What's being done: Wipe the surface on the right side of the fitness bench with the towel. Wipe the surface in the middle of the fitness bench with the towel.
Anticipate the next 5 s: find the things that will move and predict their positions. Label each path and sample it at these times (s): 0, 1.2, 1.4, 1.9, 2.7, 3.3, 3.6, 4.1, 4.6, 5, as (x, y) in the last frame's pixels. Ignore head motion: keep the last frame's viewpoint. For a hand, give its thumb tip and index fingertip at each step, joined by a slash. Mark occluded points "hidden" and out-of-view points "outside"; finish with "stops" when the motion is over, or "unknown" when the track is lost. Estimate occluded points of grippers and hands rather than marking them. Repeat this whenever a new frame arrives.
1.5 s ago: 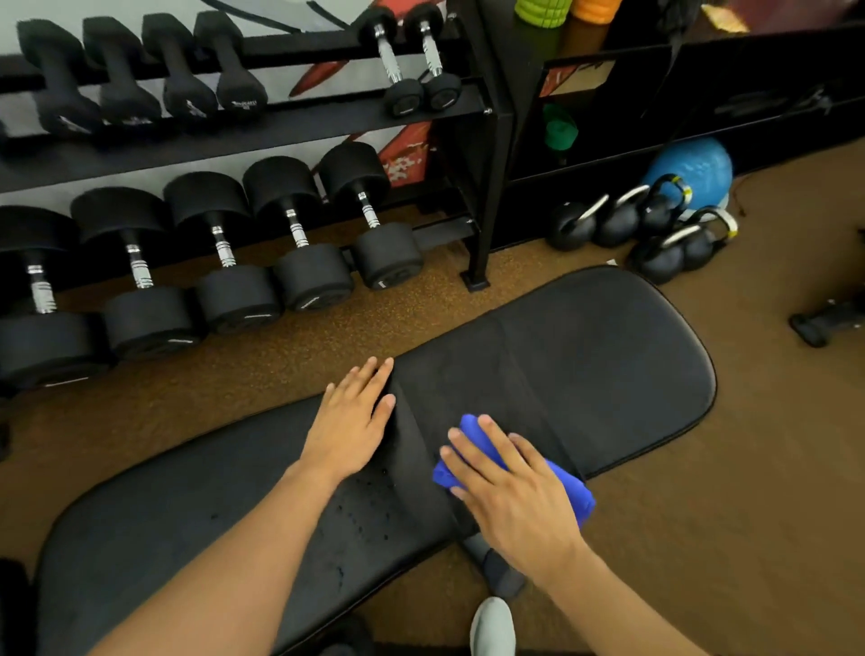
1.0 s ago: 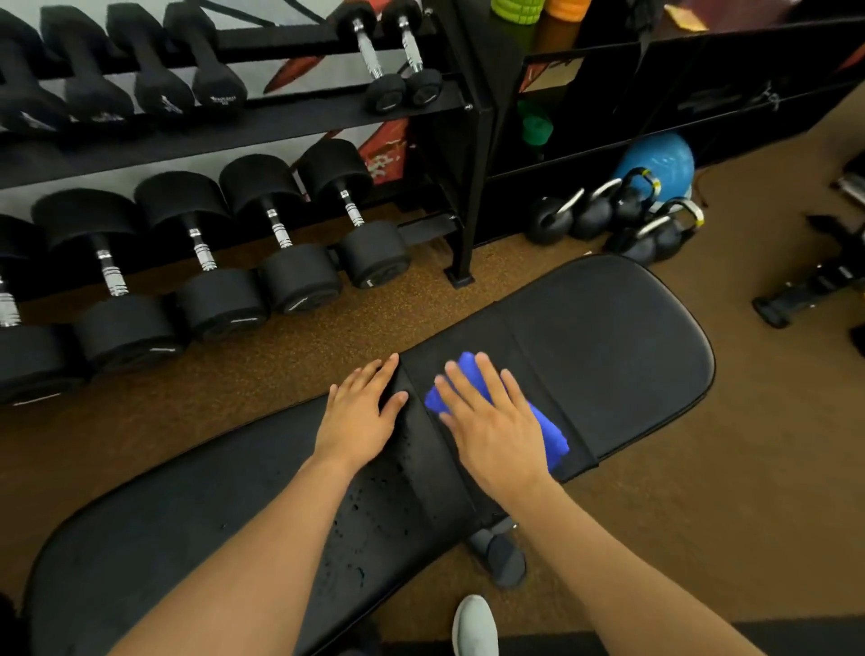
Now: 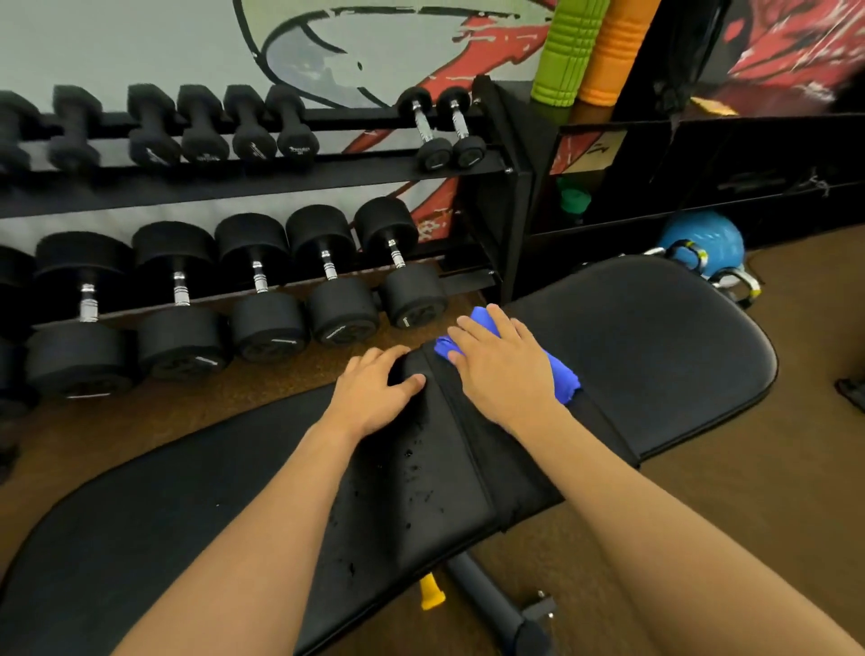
blue folded towel: (508, 357) (564, 442) (599, 444) (565, 487) (546, 464) (512, 469) (519, 442) (466, 496) (465, 513) (424, 539)
left hand: (421, 374)/(407, 346) (431, 481)/(422, 440) (432, 479)/(422, 439) (430, 477)/(419, 437) (429, 480)/(420, 439) (427, 483)/(418, 441) (427, 478)/(418, 435) (294, 534)/(285, 493) (306, 531)/(304, 487) (307, 527)/(303, 487)
right hand: (456, 354)/(459, 335) (512, 438)/(514, 413) (544, 427)/(544, 403) (516, 517)/(498, 423) (515, 460)/(525, 404) (485, 465)/(503, 414) (499, 426)/(504, 388) (438, 490)/(431, 442) (425, 517)/(425, 471) (383, 545)/(384, 494)

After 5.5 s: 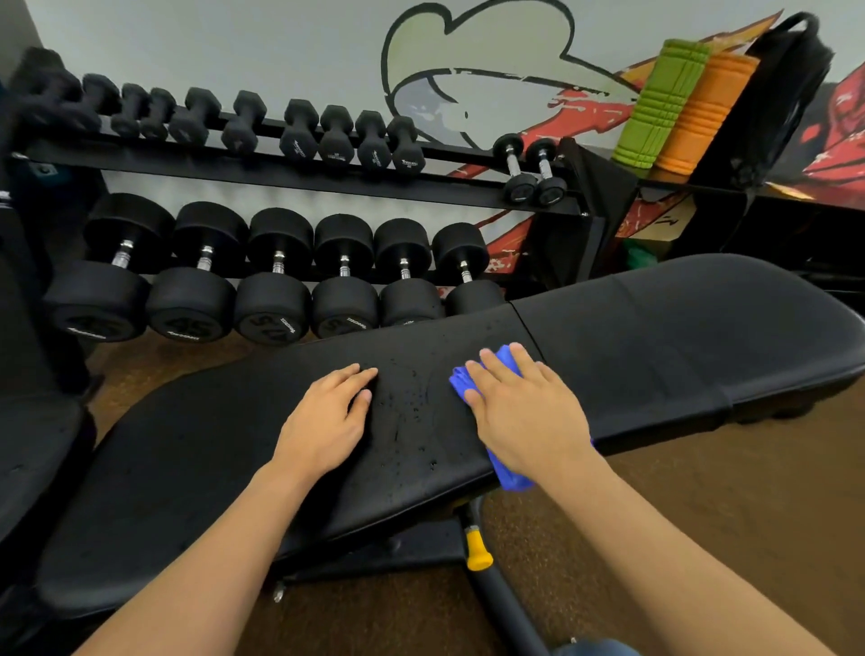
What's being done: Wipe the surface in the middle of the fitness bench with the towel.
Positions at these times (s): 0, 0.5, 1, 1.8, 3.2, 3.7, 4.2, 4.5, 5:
blue folded towel: (501, 413) (508, 400) (485, 375) (475, 384) (478, 447) (482, 421) (493, 452) (420, 455) (414, 418)
left hand: (364, 390)/(371, 366) (364, 391)/(371, 368) (364, 391)/(370, 368) (365, 391)/(370, 369) (400, 414)/(398, 386) (393, 396)/(396, 377) (534, 425)/(508, 380) (452, 417)/(442, 376) (447, 384)/(439, 353)
right hand: (478, 398)/(483, 376) (477, 379)/(477, 353) (458, 356)/(458, 333) (435, 368)/(433, 347) (438, 433)/(438, 412) (461, 389)/(476, 362) (581, 364)/(588, 342) (571, 362)/(575, 340) (604, 334)/(602, 326)

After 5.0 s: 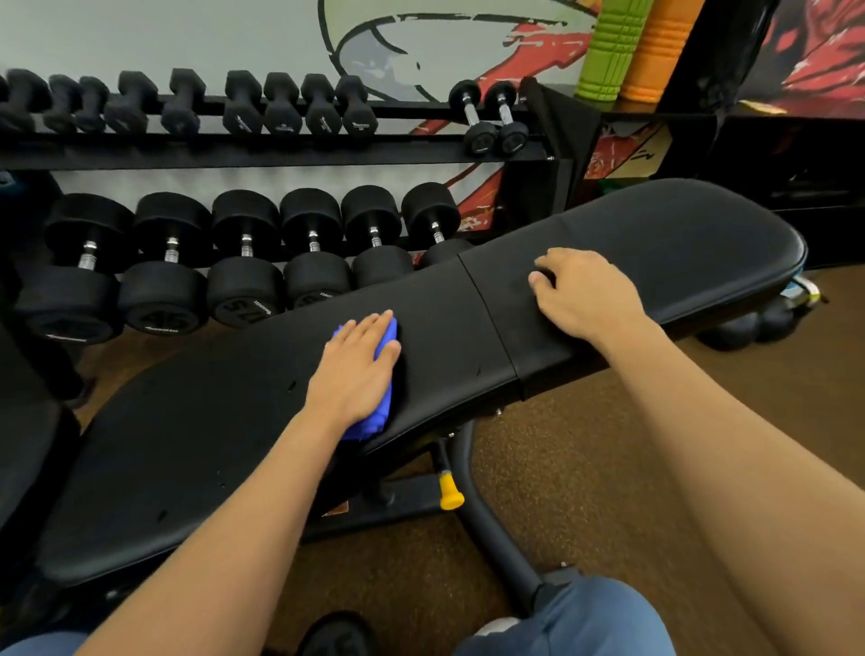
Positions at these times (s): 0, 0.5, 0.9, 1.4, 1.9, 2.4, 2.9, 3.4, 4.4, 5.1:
blue folded towel: (366, 377) (435, 332) (453, 365) (441, 375) (469, 371) (513, 288) (565, 271) (587, 285) (620, 233) (630, 250)
left hand: (392, 341)/(387, 313) (449, 295)/(434, 276) (476, 325)/(464, 295) (466, 336)/(467, 303) (503, 340)/(496, 299) (541, 254)/(531, 231) (570, 208)/(560, 203) (465, 280)/(454, 255) (473, 289)/(462, 264) (472, 290)/(460, 265)
right hand: (537, 274)/(539, 268) (541, 280)/(546, 265) (541, 278)/(544, 262) (538, 281)/(540, 263) (591, 239)/(580, 222) (610, 245)/(595, 239) (637, 207)/(623, 199) (563, 278)/(568, 249) (581, 220)/(573, 205) (586, 235)/(578, 216)

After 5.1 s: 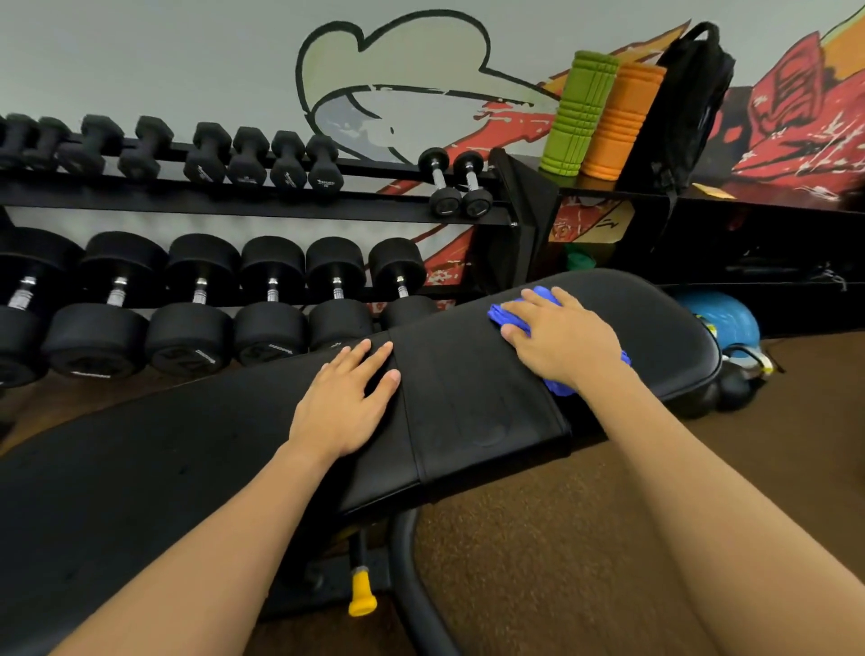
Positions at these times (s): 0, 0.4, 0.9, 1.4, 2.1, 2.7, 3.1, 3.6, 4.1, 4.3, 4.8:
blue folded towel: (556, 341) (582, 370) (482, 353) (423, 404) (328, 425) (339, 517) (333, 535) (307, 511) (286, 485) (353, 428) (278, 505)
left hand: (392, 373)/(387, 343) (392, 372)/(387, 342) (348, 371)/(352, 343) (208, 460)/(209, 426) (207, 463)/(212, 429) (207, 467)/(211, 432) (185, 515)/(196, 480) (186, 516)/(194, 480) (181, 517)/(190, 477) (181, 516)/(191, 477) (243, 472)/(221, 421)
right hand: (510, 323)/(507, 302) (538, 342)/(537, 317) (438, 339)/(437, 316) (375, 391)/(373, 370) (283, 423)/(285, 401) (278, 505)/(291, 481) (277, 528)/(287, 504) (250, 505)/(261, 484) (223, 479)/(233, 453) (304, 414)/(311, 393) (307, 399)/(304, 376)

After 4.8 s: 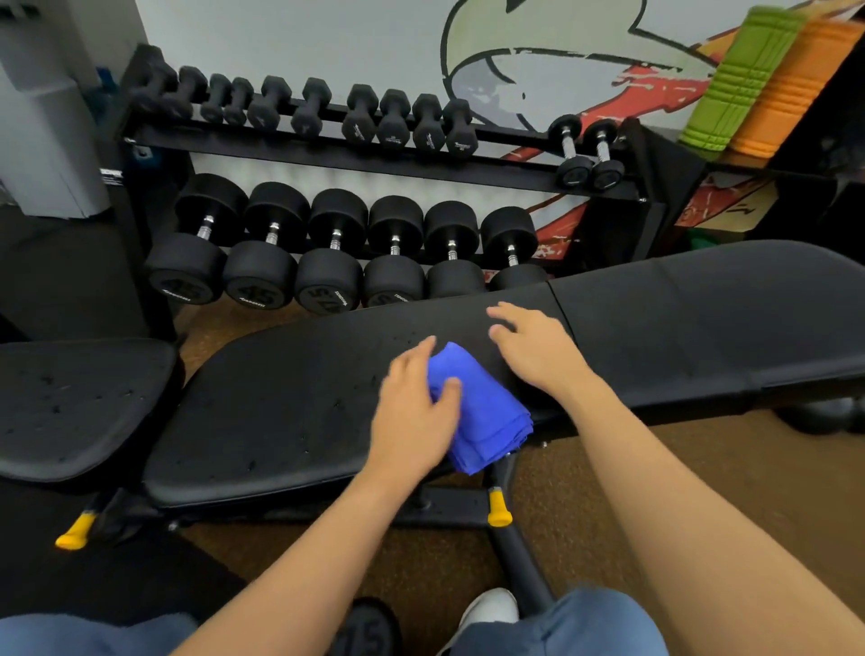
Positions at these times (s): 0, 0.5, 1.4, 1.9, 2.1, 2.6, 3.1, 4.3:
blue folded towel: (476, 407) (419, 402) (477, 359) (497, 357) (495, 326) (499, 332) (508, 359) (519, 320)
left hand: (453, 375)/(430, 333) (439, 378)/(430, 343) (502, 337)/(504, 309) (530, 341)/(535, 314) (520, 301)/(522, 286) (522, 307)/(528, 290) (537, 333)/(540, 311) (459, 340)/(458, 316)
right hand: (498, 326)/(488, 309) (521, 330)/(513, 313) (564, 317)/(564, 294) (580, 317)/(574, 297) (584, 321)/(574, 297) (585, 320)/(576, 296) (584, 315)/(577, 297) (509, 304)/(524, 291)

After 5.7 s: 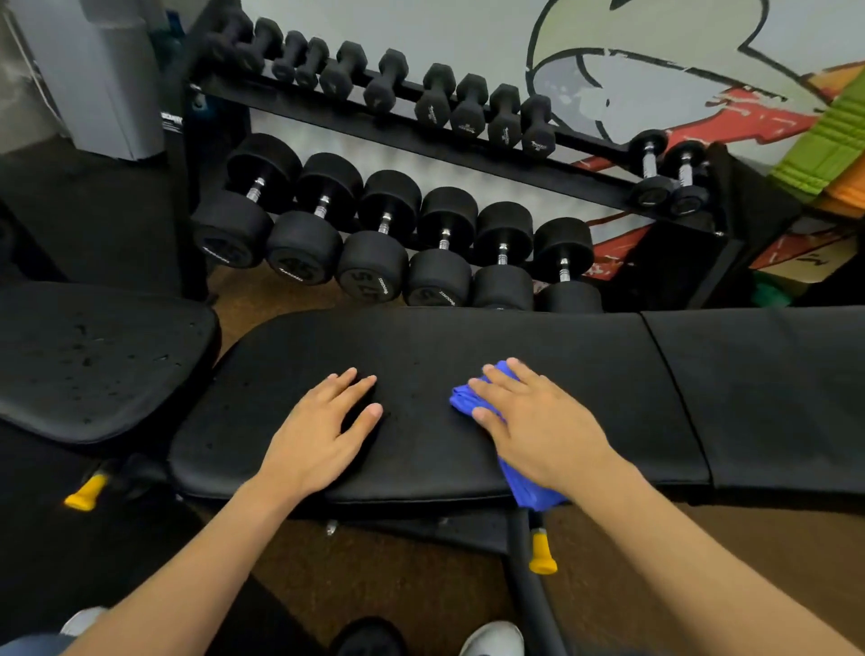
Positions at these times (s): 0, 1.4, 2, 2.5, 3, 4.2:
blue folded towel: (515, 433) (442, 471) (448, 491) (459, 486) (517, 485) (351, 488)
left hand: (379, 404)/(373, 373) (334, 437)/(336, 403) (332, 439)/(335, 403) (285, 483)/(286, 431) (294, 503)/(294, 446) (267, 457)/(279, 417)
right hand: (482, 404)/(476, 375) (391, 450)/(403, 427) (412, 494)/(419, 421) (418, 516)/(451, 434) (484, 523)/(498, 435) (308, 522)/(348, 441)

